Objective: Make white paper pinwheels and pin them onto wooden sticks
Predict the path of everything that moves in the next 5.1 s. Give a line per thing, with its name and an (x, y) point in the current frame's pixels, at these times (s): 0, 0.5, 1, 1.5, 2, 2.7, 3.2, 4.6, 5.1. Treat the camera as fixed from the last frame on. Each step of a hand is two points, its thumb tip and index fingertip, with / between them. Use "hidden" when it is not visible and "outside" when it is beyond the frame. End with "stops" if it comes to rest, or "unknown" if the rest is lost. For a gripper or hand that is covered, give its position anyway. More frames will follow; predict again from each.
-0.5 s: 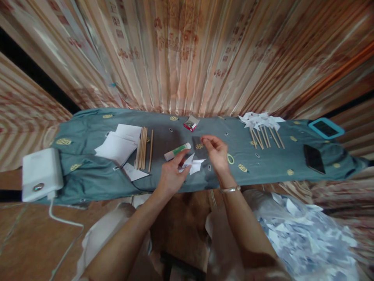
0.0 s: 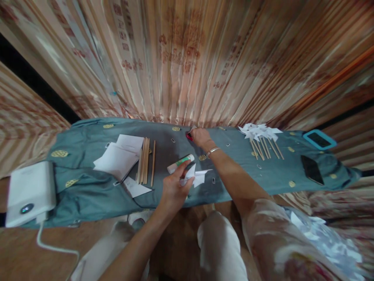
white paper pinwheel: (195, 176) (192, 173) (192, 171) (190, 171) (189, 171) (187, 172) (189, 175) (201, 170) (197, 170)
left hand: (191, 177)/(190, 161) (189, 176)/(186, 161) (189, 174)/(184, 159) (186, 174)/(182, 159) (186, 174)/(181, 158) (184, 176)/(180, 159) (188, 180)/(184, 162) (205, 175)/(194, 158) (201, 175)/(191, 159)

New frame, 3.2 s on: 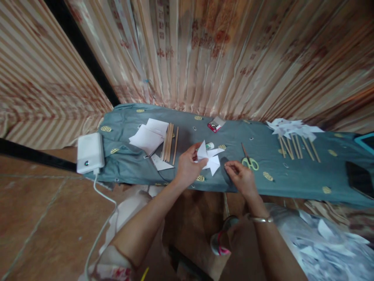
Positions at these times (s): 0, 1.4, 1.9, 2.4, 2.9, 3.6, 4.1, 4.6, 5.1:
white paper pinwheel: (209, 157) (222, 154) (217, 153) (217, 153) (220, 156) (224, 158) (238, 165) stops
small metal thumbtack: hidden hidden hidden hidden hidden (256, 169) (240, 172) stops
left hand: (207, 161)/(206, 145) (225, 157)/(215, 142) (222, 157)/(212, 142) (222, 158)/(212, 142) (225, 158)/(215, 150) (229, 162)/(219, 150) (244, 170)/(232, 155) (248, 172)/(235, 157) (250, 174)/(237, 158)
right hand: (227, 167)/(225, 166) (228, 164)/(222, 162) (229, 161)/(224, 160) (227, 164)/(223, 165) (226, 168)/(223, 169) (250, 167)/(247, 170) (245, 175)/(241, 176) stops

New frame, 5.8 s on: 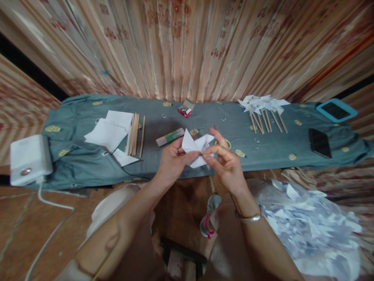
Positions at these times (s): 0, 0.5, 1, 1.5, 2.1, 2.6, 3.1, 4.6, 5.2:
small metal thumbtack: (202, 154) (202, 155) (201, 155) (202, 154) (200, 152) (200, 152) (199, 151) (199, 151) (209, 144)
left hand: (204, 154)/(196, 140) (204, 154)/(197, 140) (203, 155)/(197, 140) (204, 155)/(196, 139) (204, 155)/(197, 138) (204, 153)/(199, 147) (203, 152)/(197, 147) (201, 151)/(197, 147) (194, 144)/(190, 143)
right hand: (204, 155)/(203, 157) (204, 156)/(203, 158) (204, 156)/(204, 158) (203, 155)/(203, 157) (201, 153)/(202, 156) (201, 154)/(202, 154) (201, 151)/(212, 135) (200, 152)/(199, 154) (209, 146)/(208, 148)

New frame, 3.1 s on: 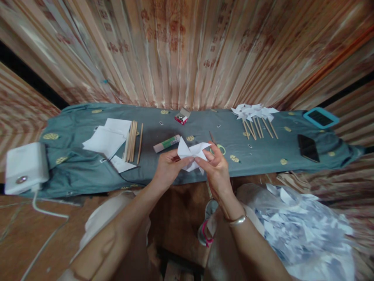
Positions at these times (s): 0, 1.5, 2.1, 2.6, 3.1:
white paper pinwheel: (193, 154) (193, 154) (189, 150) stops
small metal thumbtack: (195, 158) (194, 158) (204, 150) (202, 148) (191, 156)
left hand: (197, 159)/(193, 154) (196, 157)/(193, 153) (190, 151)/(186, 150) (187, 150)/(183, 148) (191, 152)/(187, 150)
right hand: (196, 158)/(206, 143) (196, 158)/(195, 160) (205, 152)/(203, 155) (203, 154)/(201, 151) (193, 159)/(191, 161)

